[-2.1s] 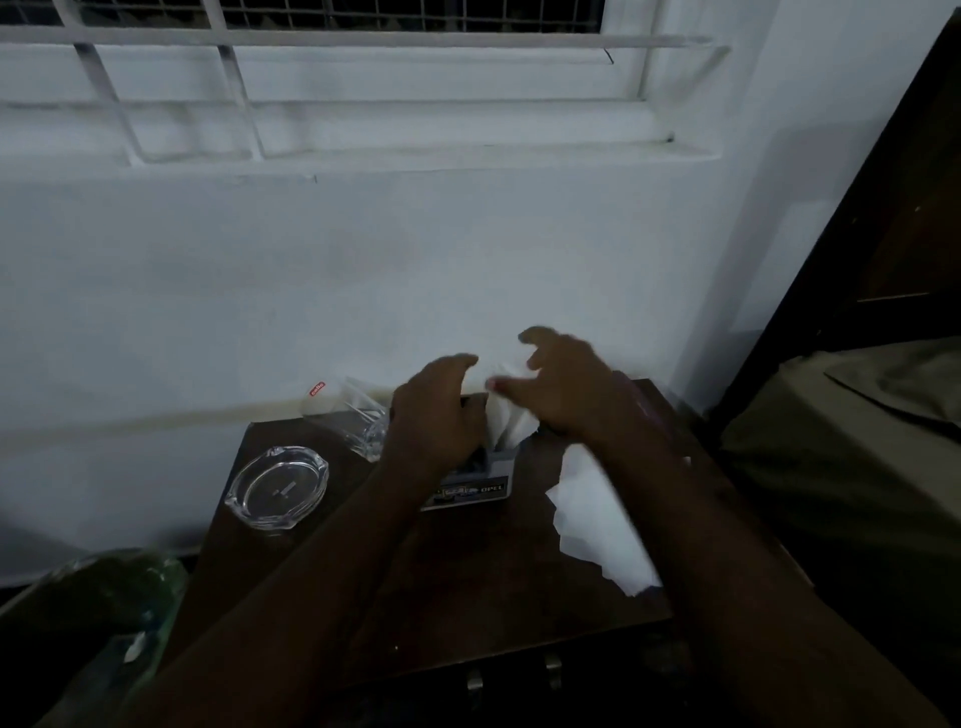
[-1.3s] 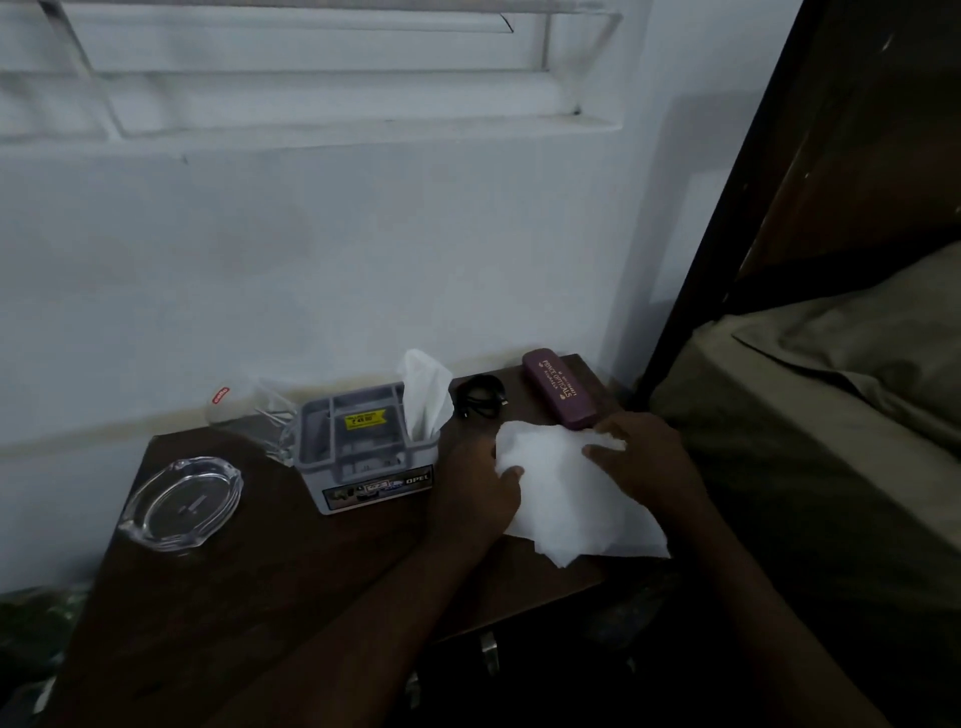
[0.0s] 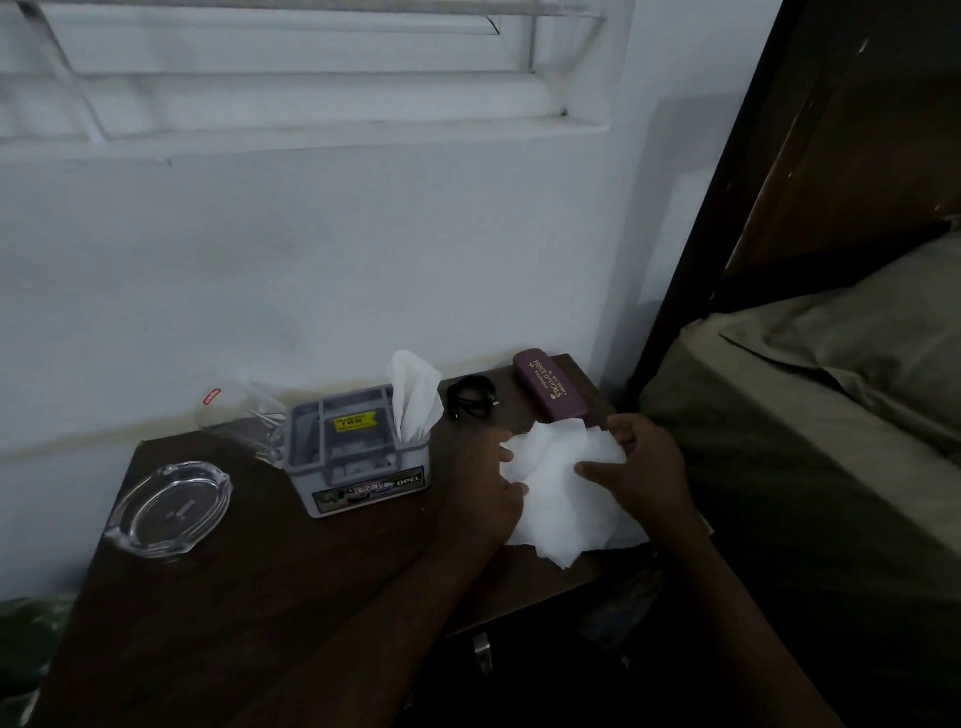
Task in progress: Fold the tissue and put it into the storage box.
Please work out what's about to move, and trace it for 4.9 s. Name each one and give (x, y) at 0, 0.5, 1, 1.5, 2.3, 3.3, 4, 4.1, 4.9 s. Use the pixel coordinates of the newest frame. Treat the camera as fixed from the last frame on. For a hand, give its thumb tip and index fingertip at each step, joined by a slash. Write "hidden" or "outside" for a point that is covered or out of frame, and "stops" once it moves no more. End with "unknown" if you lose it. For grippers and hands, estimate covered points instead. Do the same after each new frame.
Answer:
white paper tissue: (563, 488) (544, 482) (538, 483) (534, 481) (574, 438) (554, 462) (547, 471) (544, 470) (580, 494)
left hand: (524, 483)/(513, 435) (511, 481)/(502, 449) (514, 483)/(499, 458) (514, 482)/(498, 448) (534, 423)/(524, 407) (521, 448)/(525, 435) (524, 469)/(526, 449) (520, 468)/(522, 449) (532, 529)/(558, 497)
right hand: (574, 469)/(604, 429) (555, 475)/(568, 432) (542, 513)/(548, 468) (539, 481)/(559, 422) (606, 406)/(594, 395) (567, 445)/(571, 419) (564, 460)/(559, 441) (571, 473)/(563, 448) (607, 429)/(596, 444)

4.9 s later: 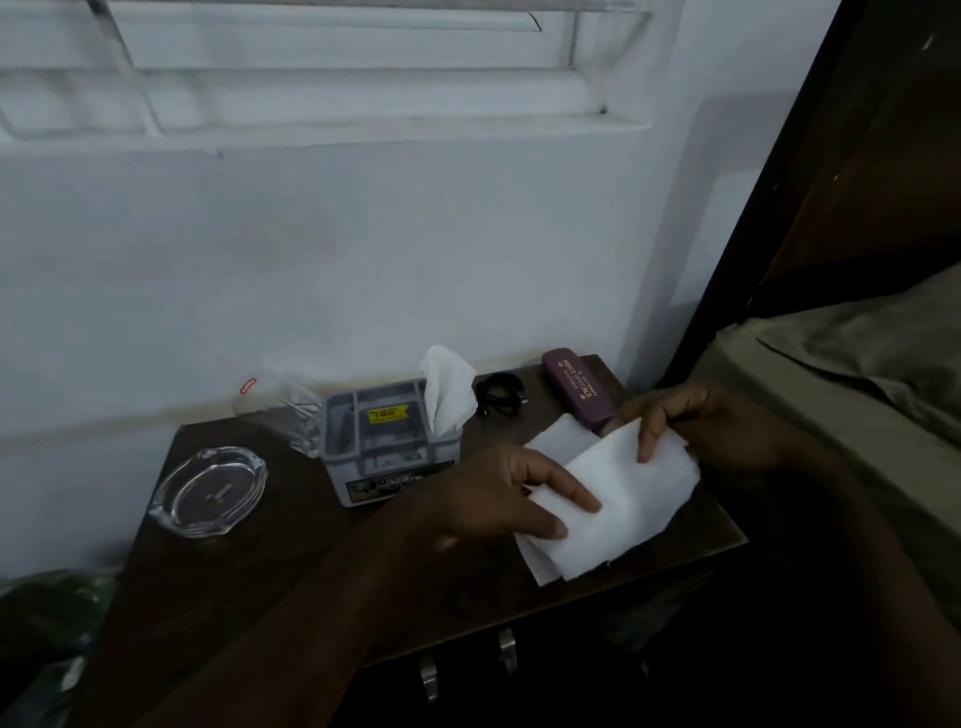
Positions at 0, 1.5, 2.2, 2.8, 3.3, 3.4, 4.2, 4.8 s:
white paper tissue: (616, 495) (386, 339) (376, 366) (383, 377) stops
white paper tissue: (550, 450) (550, 450) (550, 450) (550, 450) (566, 478) (569, 479) (568, 520) (558, 514)
left hand: (566, 529)/(593, 497) (354, 393)/(366, 381) (362, 385)/(348, 357) (541, 442)/(547, 431) (567, 519)/(554, 473) (567, 524)/(552, 477) (516, 541)/(526, 530) (530, 529)/(534, 479)
right hand: (644, 431)/(633, 446) (386, 364)/(396, 311) (390, 381)/(387, 342) (598, 366)/(604, 368) (589, 484)/(604, 487) (584, 479)/(603, 457) (617, 534)/(588, 503) (587, 532)/(583, 481)

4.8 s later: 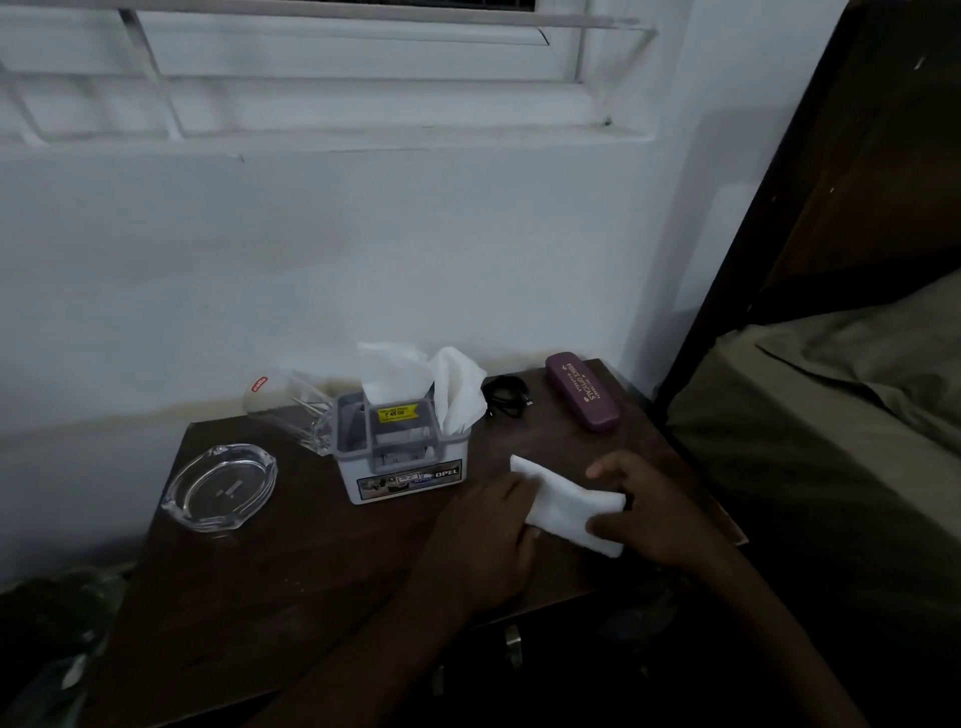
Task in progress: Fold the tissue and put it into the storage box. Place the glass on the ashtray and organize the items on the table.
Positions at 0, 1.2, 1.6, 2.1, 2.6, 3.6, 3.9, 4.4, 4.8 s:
white paper tissue: (395, 374) (395, 374) (395, 374) (395, 374) (401, 346) (398, 319) stops
white paper tissue: (568, 507) (320, 373) (334, 388) (331, 405) (360, 375) (354, 340) (353, 339) (352, 347) (352, 347)
grey plastic storage box: (401, 443) (401, 443) (401, 443) (395, 443) (411, 415) (405, 385) (404, 384) (388, 384) (388, 384)
clear drinking glass: (290, 408) (290, 408) (290, 408) (290, 408) (290, 408) (290, 408) (290, 408) (290, 408) (260, 396)
left hand: (536, 526)/(540, 477) (355, 439)/(352, 436) (373, 447)/(362, 439) (367, 457)/(337, 419) (378, 418)/(364, 412) (373, 382)/(352, 386) (375, 380)/(354, 384) (254, 420)/(240, 397) (231, 483)/(196, 456)
right hand: (592, 529)/(588, 480) (322, 346)/(281, 349) (337, 374)/(299, 376) (428, 348)/(423, 321) (439, 418)/(470, 383) (428, 386)/(456, 353) (428, 385)/(457, 353) (358, 383)/(372, 361) (249, 429)/(286, 386)

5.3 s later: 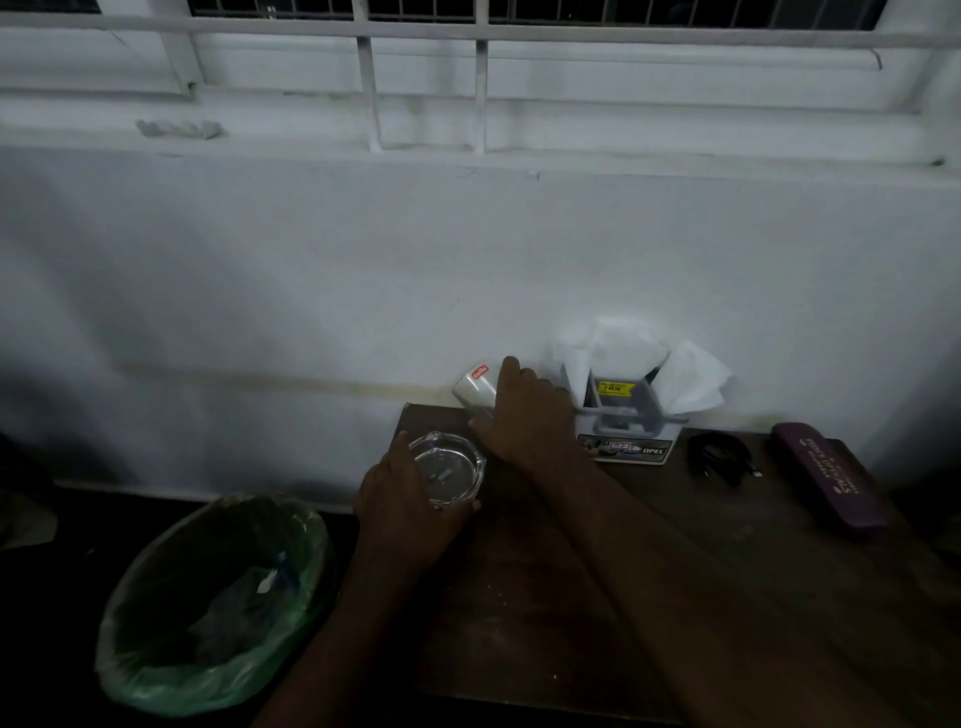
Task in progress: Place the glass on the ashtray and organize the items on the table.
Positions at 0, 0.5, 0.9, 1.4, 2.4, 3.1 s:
clear glass ashtray: (443, 468) (467, 437) (463, 435) (468, 436) (489, 436) (489, 436)
left hand: (482, 507)/(415, 434) (505, 459)/(470, 415) (501, 455)/(462, 405) (494, 452)/(463, 407) (605, 483)/(600, 428) (601, 471)/(589, 423)
right hand: (475, 412)/(509, 371) (443, 388)/(493, 341) (447, 406)/(492, 359) (442, 412)/(500, 364) (637, 465)/(658, 434) (817, 491)/(863, 475)

